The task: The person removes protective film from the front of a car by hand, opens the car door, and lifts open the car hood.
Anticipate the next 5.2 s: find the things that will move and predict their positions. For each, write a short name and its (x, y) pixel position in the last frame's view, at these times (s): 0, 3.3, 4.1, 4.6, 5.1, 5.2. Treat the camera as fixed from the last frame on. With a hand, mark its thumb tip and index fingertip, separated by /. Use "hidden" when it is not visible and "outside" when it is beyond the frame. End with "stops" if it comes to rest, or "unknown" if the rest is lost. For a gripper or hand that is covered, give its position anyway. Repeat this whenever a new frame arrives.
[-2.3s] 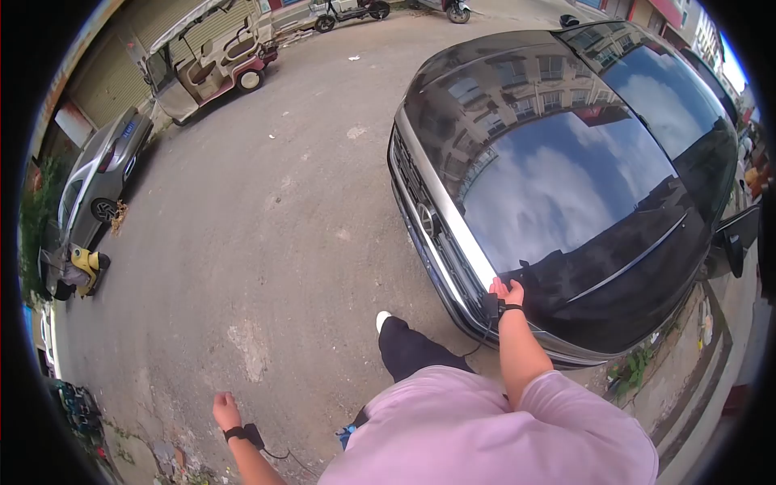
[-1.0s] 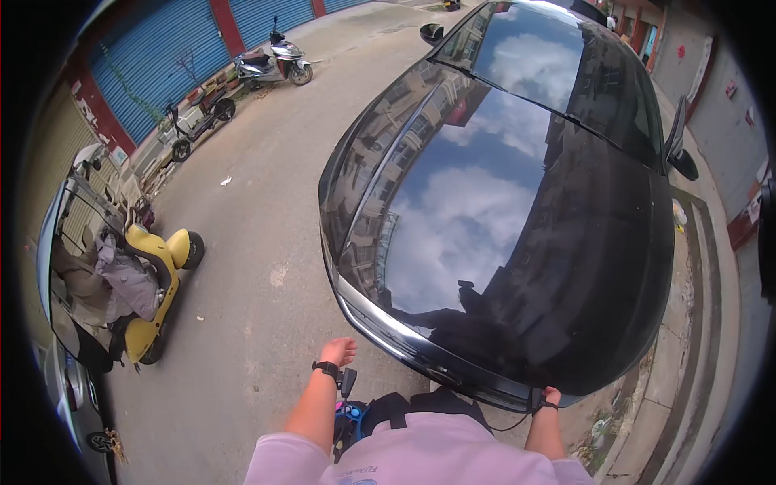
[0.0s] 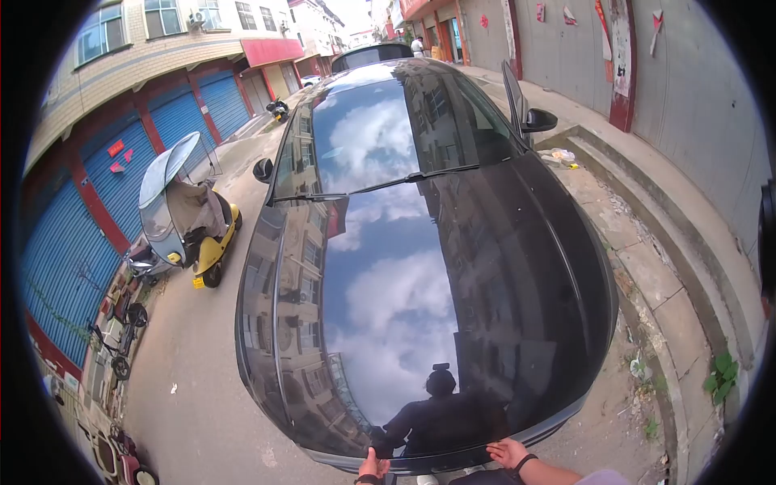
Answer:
left hand: (374, 451)/(380, 454) (449, 450)/(445, 447) (429, 454)/(427, 454) stops
right hand: (500, 443)/(496, 443) (544, 414)/(541, 417) (551, 415)/(548, 413) (555, 415)/(566, 400) (497, 442)/(508, 426) (488, 463)/(492, 448)

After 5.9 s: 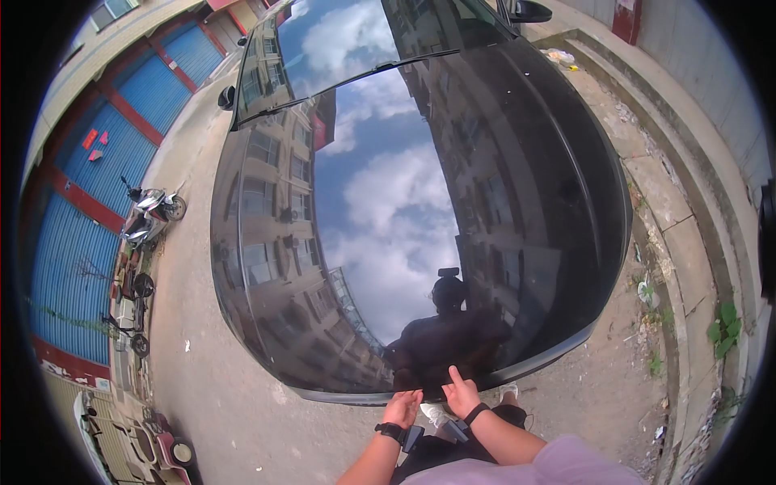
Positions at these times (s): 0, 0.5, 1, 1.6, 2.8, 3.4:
black car hood: (410, 223) (410, 223) (396, 251) (391, 261) (274, 54) (256, 18)
left hand: (413, 395)/(412, 386) (416, 396)/(417, 390) (388, 446)/(398, 431) (346, 452)/(372, 453) (232, 432)/(235, 428) outside/(239, 484)
right hand: (454, 369)/(449, 369) (456, 371)/(450, 372) (471, 413)/(455, 418) (471, 436)/(448, 439) unknown

